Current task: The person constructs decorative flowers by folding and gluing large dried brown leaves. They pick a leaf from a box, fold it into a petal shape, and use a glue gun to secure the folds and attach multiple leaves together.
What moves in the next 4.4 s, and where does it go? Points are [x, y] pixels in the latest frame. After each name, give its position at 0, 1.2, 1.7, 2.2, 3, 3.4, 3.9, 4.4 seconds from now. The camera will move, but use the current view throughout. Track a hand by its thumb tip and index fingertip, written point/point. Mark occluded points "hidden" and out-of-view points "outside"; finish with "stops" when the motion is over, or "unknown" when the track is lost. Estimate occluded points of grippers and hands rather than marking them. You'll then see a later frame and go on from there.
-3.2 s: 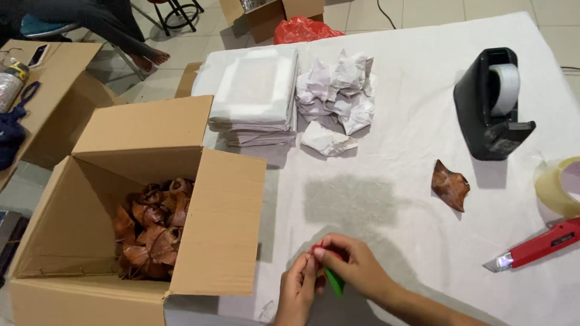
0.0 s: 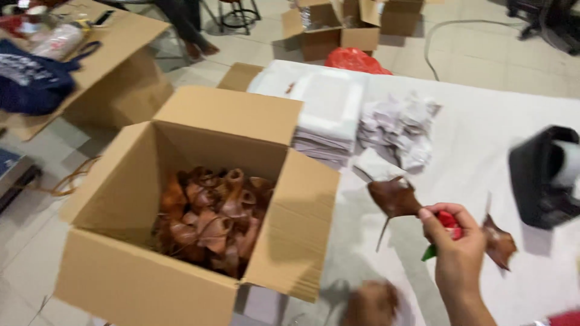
red glue tube with green cap: [444, 230] [426, 266] [436, 271] [430, 268] [407, 286] [408, 279] [402, 275] hidden
dried brown leaf: [393, 197] [393, 237] [406, 242] [396, 239] [391, 238] [389, 239] [385, 240] [381, 241]
right hand: [421, 214]/[428, 214] [407, 245]/[405, 241] [418, 248]/[416, 245] [410, 247]/[409, 246] [397, 258]/[388, 265] [387, 263]/[384, 272] [393, 262]/[390, 266] [391, 264]/[387, 277]

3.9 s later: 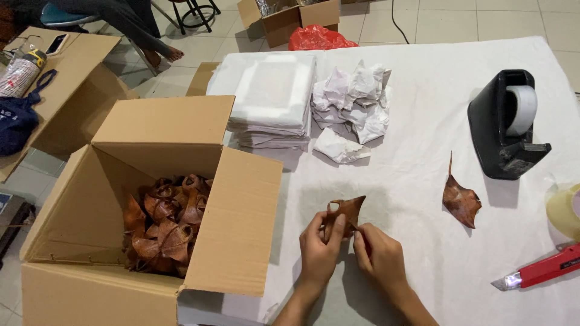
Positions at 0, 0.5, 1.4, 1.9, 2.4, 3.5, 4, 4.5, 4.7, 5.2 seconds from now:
red glue tube with green cap: [367, 245] hidden hidden [366, 248] hidden hidden [365, 260] [366, 261] [368, 261] [368, 244]
dried brown leaf: [345, 215] [341, 216] [337, 220] [337, 220] [335, 220] [334, 218] [332, 218] [331, 220] [333, 221] [321, 217]
left hand: [342, 217]/[340, 221] [336, 218]/[337, 222] [333, 220]/[332, 229] [331, 220]/[330, 233] [330, 219]/[330, 234] [328, 217]/[328, 231] [327, 219]/[327, 229] [326, 221]/[327, 231] [327, 221]/[327, 233] [314, 215]/[319, 218]
right hand: [357, 235]/[356, 239] [355, 237]/[354, 249] [351, 241]/[352, 252] [349, 238]/[351, 253] [349, 240]/[353, 252] [349, 240]/[345, 241] [347, 239]/[343, 249] [347, 240]/[343, 249] [348, 241]/[344, 249] [355, 238]/[352, 227]

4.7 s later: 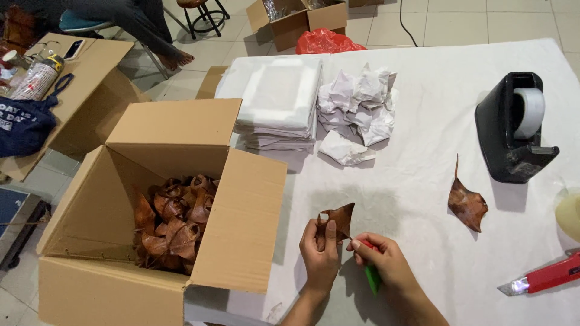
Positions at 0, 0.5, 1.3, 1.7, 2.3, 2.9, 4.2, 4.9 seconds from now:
red glue tube with green cap: [372, 263] [372, 246] [424, 222] [352, 220] [358, 214] [355, 230] [360, 222] [342, 222]
dried brown leaf: [337, 222] [325, 218] [338, 224] [328, 224] [336, 225] [335, 219] [338, 229] [338, 223]
thin brown leaf stem: hidden [356, 229] [398, 233] [410, 238] stops
left hand: [331, 222]/[331, 234] [318, 216]/[323, 219] [332, 221]/[333, 232] [330, 225]/[334, 233] [334, 229]/[333, 241] [328, 220]/[332, 231] stops
right hand: [352, 243]/[348, 251] [359, 240]/[356, 228] [411, 218]/[419, 211] [333, 232]/[341, 199] [334, 227]/[349, 194] [330, 248]/[337, 214] [370, 222]/[375, 208] [339, 242]/[339, 213]

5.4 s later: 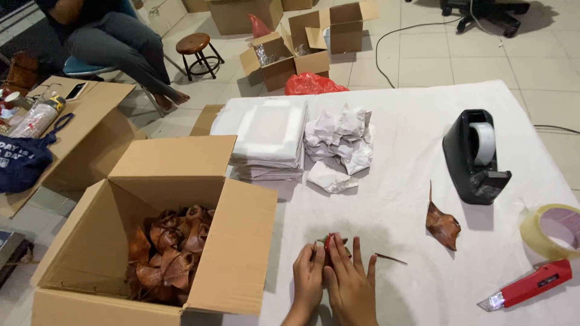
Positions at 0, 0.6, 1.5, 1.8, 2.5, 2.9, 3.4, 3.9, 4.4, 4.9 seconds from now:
red glue tube with green cap: [331, 245] [336, 242] [328, 246] [324, 254] [363, 266] [337, 291] [326, 261] [320, 257] [328, 259] [332, 253]
dried brown leaf: [327, 248] [329, 250] [325, 245] [323, 245] [333, 264] [327, 258] [319, 255] [322, 251] [325, 251] [331, 273]
left hand: [320, 247]/[326, 257] [325, 249]/[327, 262] [319, 247]/[323, 262] [311, 246]/[318, 258] [328, 252]/[331, 262] [329, 253]/[329, 246] [307, 249]/[324, 252] [311, 252]/[324, 257] [314, 247]/[323, 259] [331, 255]/[334, 251]
right hand: [326, 267]/[330, 239] [329, 264]/[336, 238] [326, 274]/[332, 244] [333, 276]/[326, 252] [354, 265]/[354, 264] [341, 284]/[345, 298] [324, 282]/[322, 254] [316, 278]/[310, 250] [322, 278]/[314, 258] [336, 271]/[327, 252]

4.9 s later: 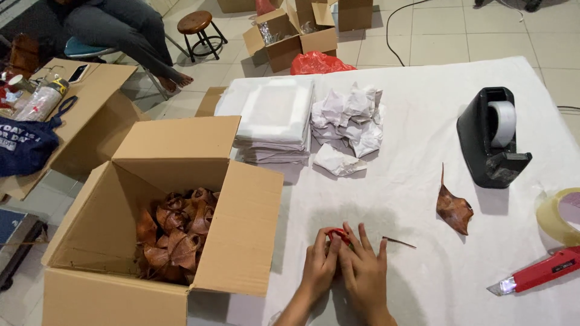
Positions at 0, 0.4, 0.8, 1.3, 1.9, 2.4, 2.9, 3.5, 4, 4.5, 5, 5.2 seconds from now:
red glue tube with green cap: [338, 235] [352, 242] [345, 243] [352, 244] [354, 232] [340, 222] [347, 224] [351, 225] [341, 233] [338, 234] [340, 235] [348, 227]
dried brown leaf: [337, 255] [341, 259] [341, 260] [346, 261] [342, 239] [340, 234] [345, 244] [344, 244] [340, 250] [339, 249] [338, 249] [336, 246]
left hand: [338, 237]/[341, 234] [340, 240]/[345, 242] [332, 235]/[338, 245] [341, 240]/[344, 247] [348, 244]/[336, 235] [334, 233]/[336, 231] [338, 236]/[344, 237] [336, 235]/[342, 237] [335, 235]/[343, 237] [335, 236]/[343, 236] [335, 236]/[343, 236] [341, 238]/[339, 232]
right hand: [342, 254]/[333, 235] [346, 249]/[339, 249] [353, 247]/[356, 243] [347, 248]/[345, 238] [355, 228]/[364, 219] [343, 235]/[340, 214] [356, 236]/[348, 221] [353, 234]/[349, 224] [345, 241]/[339, 232] [343, 235]/[338, 223] [342, 234]/[337, 223] [348, 231]/[347, 221]

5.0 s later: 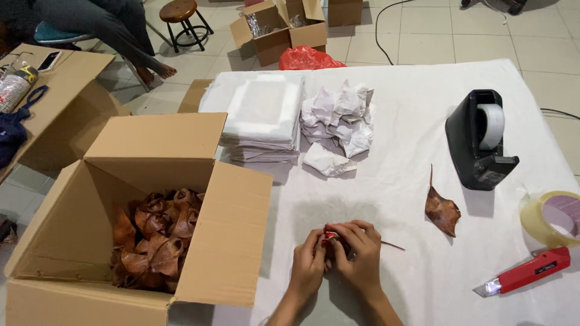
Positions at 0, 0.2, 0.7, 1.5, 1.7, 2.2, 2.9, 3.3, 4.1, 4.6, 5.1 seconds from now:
red glue tube with green cap: [331, 237] [339, 230] [338, 225] [357, 226] [336, 236] [368, 230] [352, 243] [361, 233] [340, 233] [355, 230] [365, 232]
dried brown leaf: [329, 252] [327, 248] [321, 238] [325, 232] [319, 232] [333, 241] [335, 259] [342, 252] [329, 235] [336, 240] [340, 241]
left hand: [325, 238]/[333, 238] [332, 241]/[330, 234] [319, 234]/[320, 230] [330, 239]/[322, 228] [326, 241]/[321, 226] [329, 245]/[319, 213] [341, 249]/[342, 237] [339, 244]/[344, 238] [327, 240]/[321, 224] [335, 246]/[331, 224] [337, 243]/[337, 241]
right hand: [333, 236]/[328, 226] [339, 233]/[338, 223] [340, 234]/[338, 221] [351, 234]/[352, 227] [338, 244]/[334, 234] [363, 234]/[364, 225] [347, 241]/[341, 231] [360, 232]/[354, 225] [340, 245]/[335, 233] [349, 235]/[349, 225] [357, 235]/[367, 221]

